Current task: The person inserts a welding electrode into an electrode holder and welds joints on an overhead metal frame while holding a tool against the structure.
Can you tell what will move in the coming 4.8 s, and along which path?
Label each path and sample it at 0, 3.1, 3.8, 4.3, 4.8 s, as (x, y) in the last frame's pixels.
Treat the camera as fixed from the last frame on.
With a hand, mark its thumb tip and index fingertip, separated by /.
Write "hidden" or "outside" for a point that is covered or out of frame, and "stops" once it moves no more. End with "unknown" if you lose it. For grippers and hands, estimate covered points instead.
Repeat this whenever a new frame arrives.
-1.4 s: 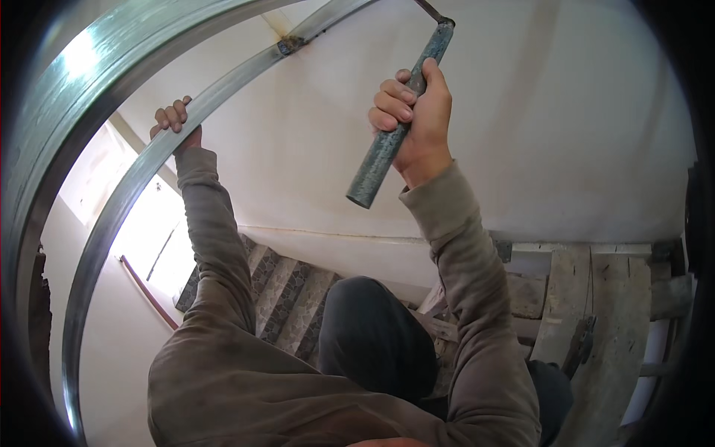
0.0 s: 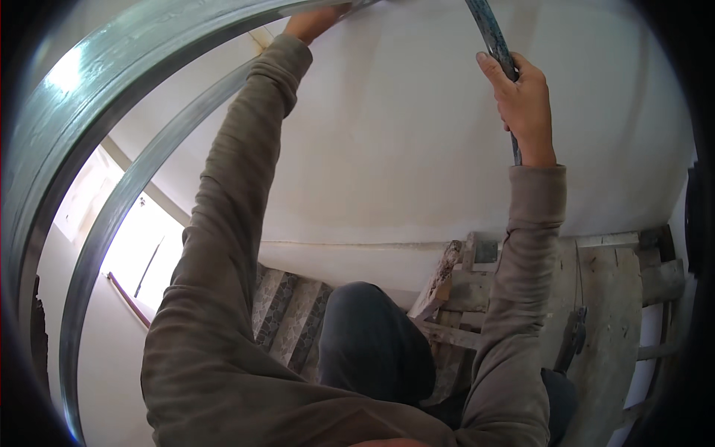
chipping hammer with blue-green pipe handle: (500, 54) (447, 105) (417, 78) (428, 75) (425, 68)
left hand: outside (317, 88)/(327, 84) (453, 145)/(447, 144) (462, 147)/(458, 139) (460, 131)/(457, 131)
right hand: (481, 57)/(500, 88) (442, 72)/(425, 95) (412, 76)/(407, 86) (420, 81)/(415, 75) (422, 80)/(417, 70)

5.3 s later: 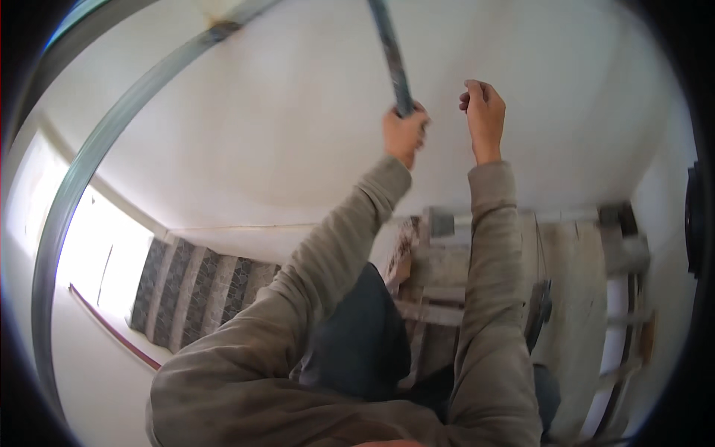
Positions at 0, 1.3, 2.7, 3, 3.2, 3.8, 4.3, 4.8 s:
chipping hammer with blue-green pipe handle: (392, 54) hidden (378, 39) (386, 38) (383, 40) (390, 40) stops
black electrode holder with cable: (540, 311) (563, 303) (570, 144) (567, 138) (565, 136) (554, 111) (554, 114) (539, 108)
thin welding electrode rod: (541, 248) hidden (528, 30) (529, 15) (532, 15) outside (493, 3) (485, 4)
left hand: (422, 110)/(417, 111) (415, 81)/(420, 83) (415, 112)/(412, 109) (422, 113)/(420, 111) (421, 114)/(420, 112) (432, 113)/(430, 111) (437, 112)/(434, 112) (438, 111)/(436, 110)
right hand: (470, 81)/(464, 82) (575, 311)/(581, 312) (553, 205)/(553, 199) (556, 197)/(552, 190) (555, 197)/(550, 189) (553, 180)/(546, 161) (550, 183)/(539, 166) (542, 172)/(533, 149)

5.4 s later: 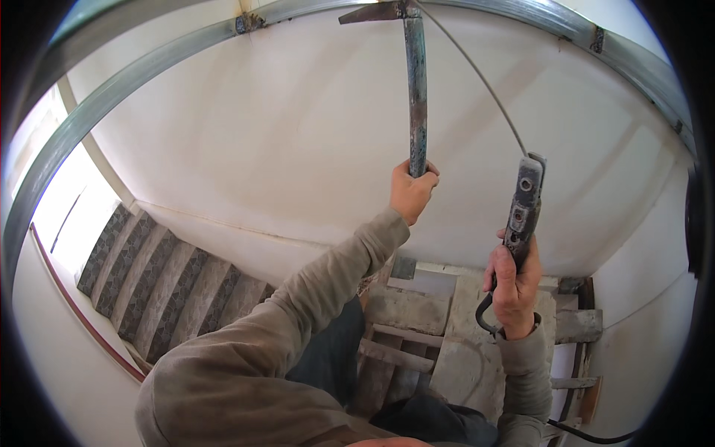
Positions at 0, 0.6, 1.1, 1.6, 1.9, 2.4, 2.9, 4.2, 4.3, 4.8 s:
chipping hammer with blue-green pipe handle: (417, 95) (418, 91) (420, 93) (420, 94) (420, 93) (418, 93) (418, 117) (497, 328) stops
black electrode holder with cable: (522, 219) (513, 213) (509, 219) (509, 219) (514, 218) (513, 217) (563, 273) (542, 332) (532, 322) (519, 311)
thin welding electrode rod: (477, 73) (462, 65) (461, 69) (459, 73) (465, 68) (463, 72) (588, 156) hidden hidden (493, 241)
left hand: (435, 178)/(433, 176) (435, 181)/(432, 179) (437, 182)/(434, 179) (437, 183)/(435, 180) (438, 182)/(436, 180) (435, 181)/(433, 177) (425, 178)/(424, 176) (503, 279)/(509, 278) (518, 233)/(527, 241) (499, 239)/(500, 244)
right hand: (505, 249)/(502, 233) (497, 244)/(494, 237) (497, 247)/(490, 244) (493, 251)/(498, 244) (496, 251)/(501, 244) (495, 250)/(500, 242) (535, 291)/(534, 284) (523, 341)/(537, 338) (518, 336)/(532, 333) (510, 325)/(530, 314)

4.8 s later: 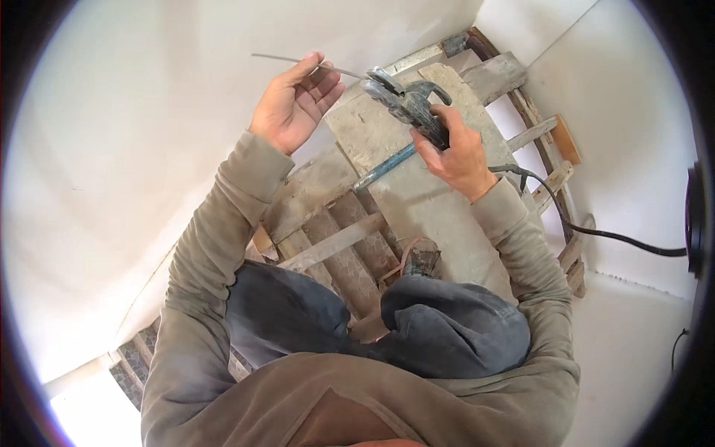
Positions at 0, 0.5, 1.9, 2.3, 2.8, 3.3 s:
black electrode holder with cable: (414, 112) (422, 91) (415, 110) (416, 107) (413, 102) (411, 96)
thin welding electrode rod: (309, 64) (309, 71) (292, 54) (293, 58) (277, 54) (277, 49)
left hand: (315, 57)/(321, 60) (314, 58)/(327, 62) (290, 47)/(304, 43) (290, 52)/(304, 46) (278, 53)/(293, 43) (274, 48)/(289, 38)
right hand: (417, 134)/(433, 106) (415, 127)/(430, 84) (417, 129)/(452, 71) (420, 129)/(450, 72) (411, 127)/(444, 72) (415, 124)/(440, 69)

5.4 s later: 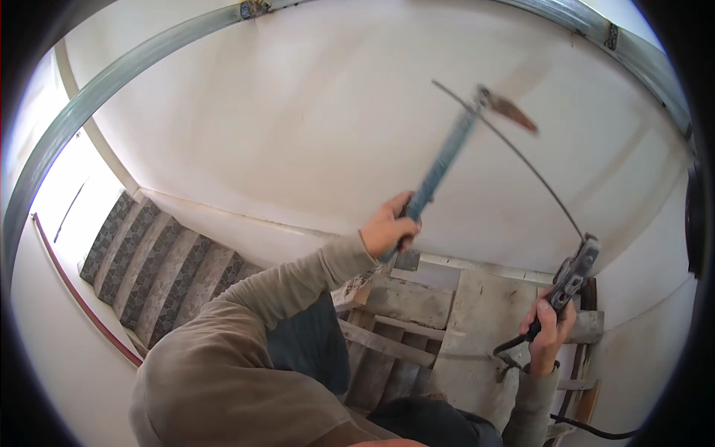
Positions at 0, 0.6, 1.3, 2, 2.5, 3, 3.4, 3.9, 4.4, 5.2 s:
chipping hammer with blue-green pipe handle: (439, 170) (380, 129) (378, 104) (406, 102) (374, 123) (389, 121) (387, 116) (383, 116) (380, 113) (385, 110)
black electrode holder with cable: (566, 285) (560, 281) (559, 280) (556, 278) (564, 280) (610, 261) (624, 170) (584, 188) (579, 191) (575, 198)
thin welding electrode rod: (517, 151) (528, 142) (530, 144) (527, 151) (544, 145) (627, 102) (631, 38) (577, 50) (559, 51) (549, 55)
left hand: (421, 232)/(428, 205) (380, 175)/(384, 171) (382, 150)/(370, 132) (403, 158)/(393, 141) (373, 148)/(388, 165) (417, 158)/(409, 167) (419, 151)/(406, 164) (420, 149)/(402, 164) (414, 144)/(397, 159) (430, 145)/(413, 161)
right hand: (545, 306)/(543, 298) (540, 296)/(538, 289) (539, 295)/(537, 287) (536, 294)/(534, 288) (543, 296)/(540, 288) (590, 272)/(583, 258) (609, 180)/(592, 173) (563, 202)/(555, 196) (555, 204)/(547, 199) (554, 210)/(547, 206)

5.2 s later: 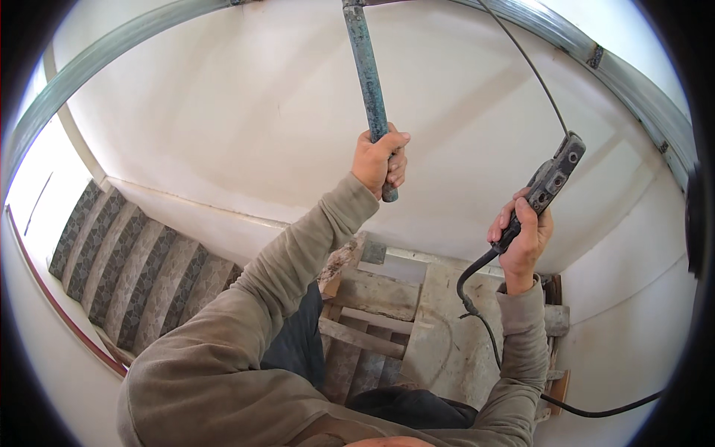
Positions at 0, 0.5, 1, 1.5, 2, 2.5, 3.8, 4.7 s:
black electrode holder with cable: (544, 190) (544, 201) (537, 193) (533, 184) (528, 179) (528, 181) (530, 182) (536, 178)
thin welding electrode rod: (530, 63) (522, 69) (502, 57) (491, 55) (484, 52) (481, 51) (480, 49) (500, 58)
right hand: (524, 200)/(518, 197) (523, 211)/(518, 208) (514, 204)/(513, 204) (506, 201)/(507, 202) (503, 197)/(504, 197) (504, 198)/(504, 200) (503, 200)/(514, 194) (509, 198)/(517, 192)

